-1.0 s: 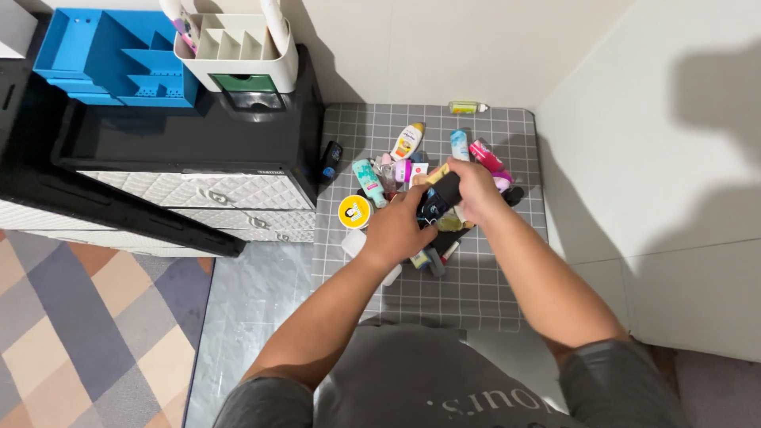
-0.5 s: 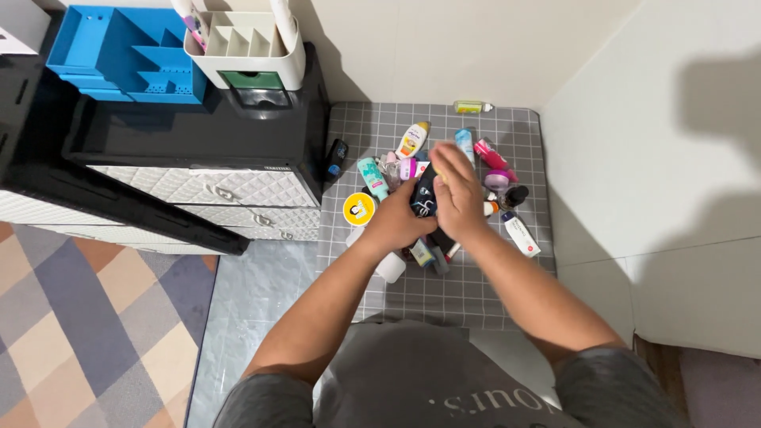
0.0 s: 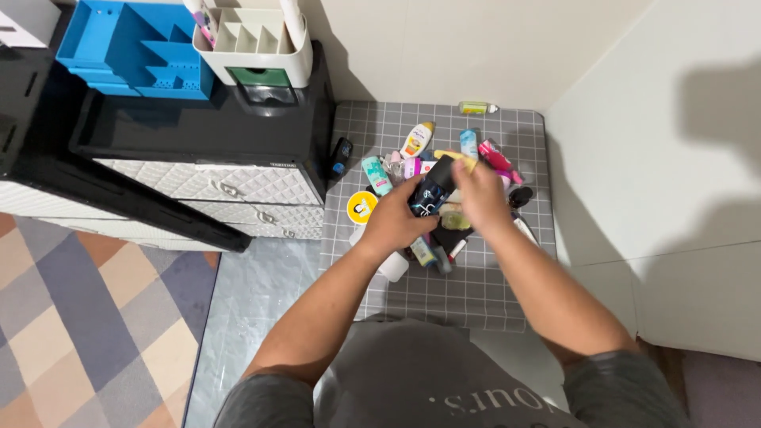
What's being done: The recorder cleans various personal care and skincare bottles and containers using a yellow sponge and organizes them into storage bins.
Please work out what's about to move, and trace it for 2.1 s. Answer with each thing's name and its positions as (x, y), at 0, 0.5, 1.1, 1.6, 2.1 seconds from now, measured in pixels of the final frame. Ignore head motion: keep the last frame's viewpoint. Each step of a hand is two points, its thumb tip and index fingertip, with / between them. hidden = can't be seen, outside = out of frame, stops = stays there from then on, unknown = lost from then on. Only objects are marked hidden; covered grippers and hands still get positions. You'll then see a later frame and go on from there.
black spray bottle with blue label: (433, 189) (420, 210) (424, 195) (427, 179) (435, 187)
yellow sponge: (458, 159) (435, 171) (434, 180) (435, 180) (417, 224)
left hand: (433, 221)/(426, 177) (412, 174)/(437, 186) (407, 159)/(446, 171) (411, 158)/(441, 170) (419, 169)/(443, 190)
right hand: (465, 158)/(443, 153) (436, 194)/(423, 171) (431, 225)/(431, 170) (435, 247)/(424, 188) (438, 275)/(421, 203)

